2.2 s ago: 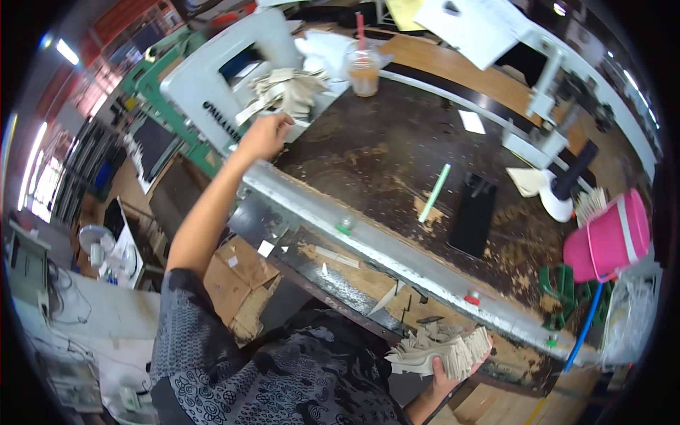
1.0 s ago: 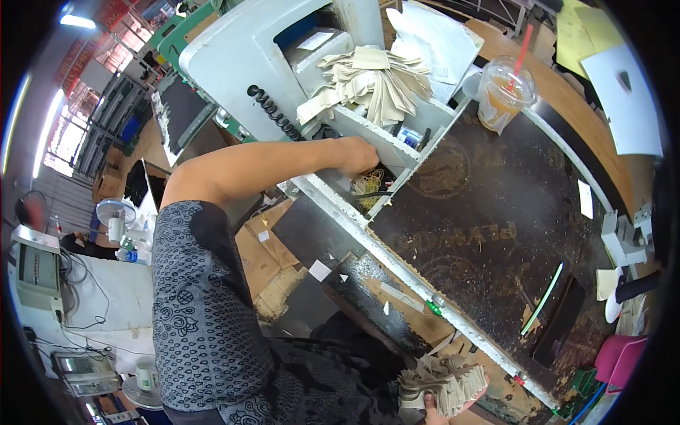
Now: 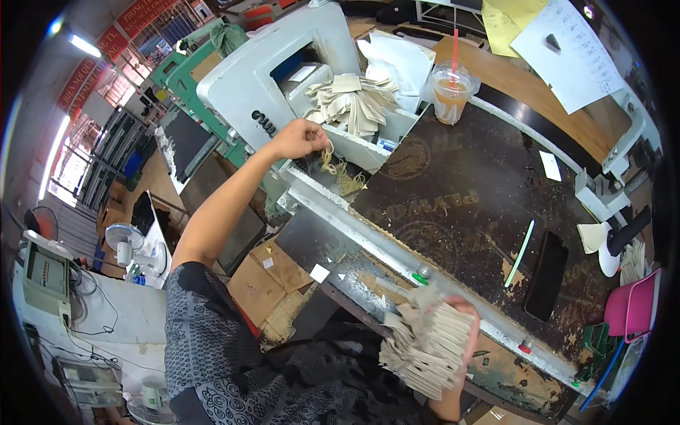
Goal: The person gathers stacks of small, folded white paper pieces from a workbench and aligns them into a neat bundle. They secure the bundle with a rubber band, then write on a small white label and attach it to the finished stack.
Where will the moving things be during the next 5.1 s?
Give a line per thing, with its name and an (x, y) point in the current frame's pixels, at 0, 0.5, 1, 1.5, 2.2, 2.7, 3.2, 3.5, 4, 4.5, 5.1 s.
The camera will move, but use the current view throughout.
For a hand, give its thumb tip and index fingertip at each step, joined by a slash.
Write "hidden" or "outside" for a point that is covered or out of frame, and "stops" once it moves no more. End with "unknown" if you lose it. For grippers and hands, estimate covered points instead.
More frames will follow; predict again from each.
stack of off-white paper pieces: (427, 340) (289, 179) (300, 180) (301, 174) (300, 190) (317, 237) (347, 295) (422, 350) (429, 415) (436, 423) (443, 407)
yellow rubber band: (327, 152) (326, 139) (325, 124) (317, 137) (314, 168) (310, 196) (354, 261) (392, 316) (453, 374) (463, 385) (468, 372)
left hand: (327, 145)/(324, 146) (317, 148)/(317, 147) (313, 120)/(316, 119) (310, 127)/(312, 129) (309, 168)/(309, 163) (300, 199)/(305, 202) (290, 220)/(285, 231) (381, 349)/(409, 339) (422, 392)/(451, 385) (433, 405)/(464, 395) (424, 396)/(476, 382)
right hand: (449, 336)/(451, 304) (275, 203)/(308, 145) (279, 194)/(321, 152) (277, 191)/(320, 147) (284, 201)/(323, 165) (342, 205)/(334, 205) (353, 276)/(357, 245) (420, 343)/(427, 294) (428, 406)/(431, 343) (426, 407)/(440, 346) (422, 423)/(455, 355)

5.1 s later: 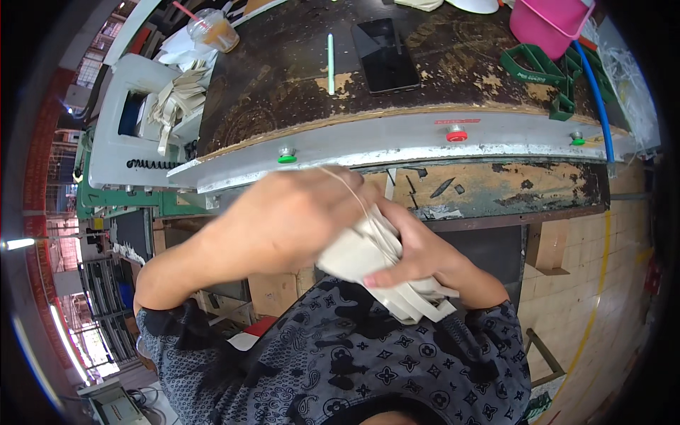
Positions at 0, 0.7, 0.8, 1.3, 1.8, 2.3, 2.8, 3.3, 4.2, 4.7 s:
stack of off-white paper pieces: (372, 253) (399, 229) (391, 226) (352, 218) (330, 209) (367, 206) (375, 211) (385, 202) (388, 227) (390, 220)
yellow rubber band: (351, 193) (397, 243) (388, 234) hidden hidden hidden hidden hidden (362, 258) (333, 227)
left hand: (331, 252)/(372, 198) (362, 241)/(350, 211) (357, 238)/(335, 196) (358, 230)/(346, 168) (321, 200)/(328, 166) (371, 202)/(352, 164) (385, 262)/(334, 160) (373, 241)/(341, 169) (330, 258)/(325, 260) (313, 254)/(299, 254)
right hand: (365, 287)/(344, 192) (435, 235)/(376, 163) (428, 228)/(378, 160) (346, 247)/(354, 156) (345, 285)/(350, 177) (369, 242)/(372, 176) (374, 230)/(367, 198) (396, 219)/(371, 177) (451, 238)/(368, 189) (461, 220)/(366, 180)

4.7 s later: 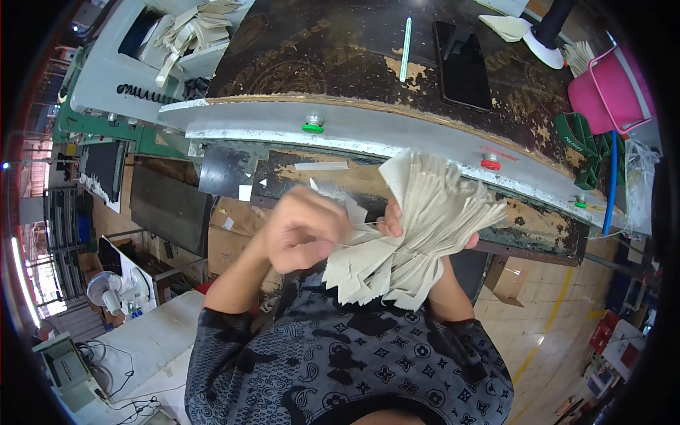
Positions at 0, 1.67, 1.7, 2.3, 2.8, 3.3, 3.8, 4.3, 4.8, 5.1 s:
stack of off-white paper pieces: (416, 228) (429, 249) (426, 252) (388, 272) (428, 322) (429, 331) (422, 325) (412, 323) (391, 313) (381, 304)
yellow rubber band: (367, 225) (353, 229) (353, 228) (366, 250) (379, 271) (390, 295) (398, 290) (388, 297) (376, 275) (362, 272)
left hand: (338, 251)/(319, 246) (353, 228)/(359, 189) (355, 228)/(359, 189) (356, 264)/(370, 200) (379, 313)/(406, 250) (379, 350)/(415, 290) (395, 334)/(418, 286) (386, 344)/(416, 283) (361, 322)/(385, 290) (374, 319)/(359, 299)
right hand: (482, 246)/(402, 181) (445, 309)/(431, 202) (439, 310)/(426, 204) (388, 290)/(383, 217) (413, 317)/(404, 262) (419, 328)/(404, 283) (415, 347)/(396, 257) (402, 341)/(389, 272) (392, 342)/(376, 263) (378, 337)/(370, 260)

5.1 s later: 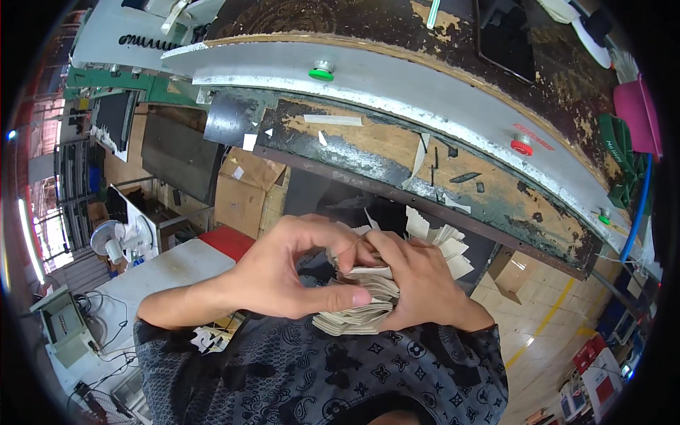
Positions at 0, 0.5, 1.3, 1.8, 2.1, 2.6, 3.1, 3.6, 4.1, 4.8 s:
stack of off-white paper pieces: (372, 287) (361, 267) (362, 230) (356, 238) (361, 234) (337, 244) (338, 239) (345, 239) (345, 236) (358, 218)
left hand: (358, 306)/(345, 279) (328, 316)/(336, 261) (344, 257)/(330, 233) (340, 195)/(325, 214) (346, 190)/(343, 199) (325, 235)/(313, 227) (317, 272)/(318, 249) (325, 269)/(315, 245) (326, 264)/(321, 235) (336, 241)/(332, 226)
right hand: (364, 319)/(368, 231) (354, 302)/(364, 217) (348, 259)/(359, 198) (354, 275)/(364, 208) (361, 270)/(361, 215) (341, 268)/(337, 200) (334, 271)/(334, 212) (344, 269)/(342, 226) (345, 266)/(340, 216) (351, 249)/(352, 202)

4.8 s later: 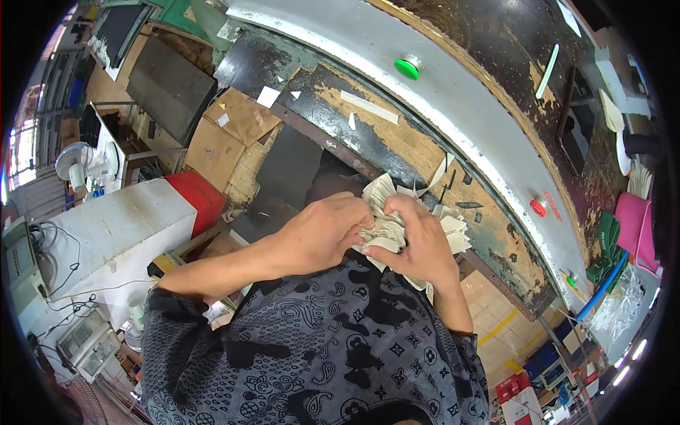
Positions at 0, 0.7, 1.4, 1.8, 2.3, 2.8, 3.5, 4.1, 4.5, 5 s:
stack of off-white paper pieces: (389, 223) (389, 225) (381, 219) (388, 220) (386, 230) (395, 233) (402, 248) (470, 223) (477, 208) (483, 209)
left hand: (359, 239)/(364, 225) (371, 226)/(361, 223) (347, 242)/(351, 220) (358, 242)/(349, 225) (351, 258)/(356, 226) (371, 261)/(368, 231) (368, 253)/(382, 245) (424, 232)/(461, 209) (445, 243)/(447, 197) (446, 258)/(449, 212)
right hand: (369, 250)/(386, 205) (360, 251)/(383, 203) (369, 240)/(377, 211) (370, 255)/(368, 214) (384, 259)/(376, 219) (393, 268)/(391, 222) (405, 292)/(412, 242) (452, 224)/(468, 219) (456, 224)/(486, 210) (487, 236)/(510, 203)

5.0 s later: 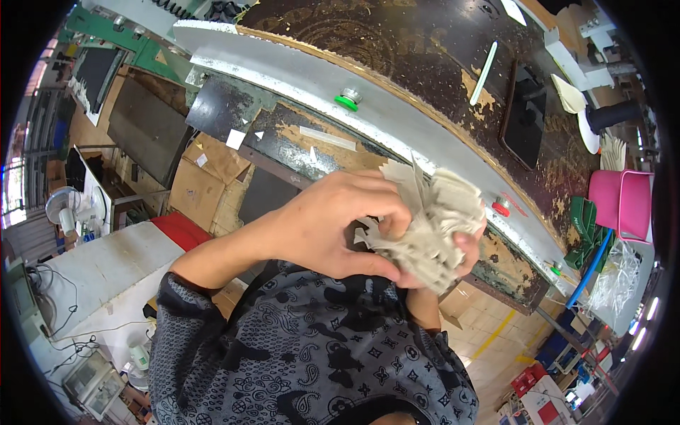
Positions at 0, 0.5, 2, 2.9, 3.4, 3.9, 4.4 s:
stack of off-white paper pieces: (427, 223) (426, 214) (437, 202) (421, 182) (409, 170) (401, 165) (337, 192)
left hand: (393, 275)/(387, 233) (415, 247)/(382, 215) (414, 238)/(405, 228) (407, 231)/(394, 214) (391, 214)/(387, 211) (394, 204)/(381, 200) (332, 223)/(309, 201)
right hand: (437, 248)/(462, 211) (412, 247)/(459, 199) (384, 229)/(462, 199) (387, 193)/(427, 182) (377, 184)/(422, 168) (370, 178)/(432, 158) (322, 229)/(366, 143)

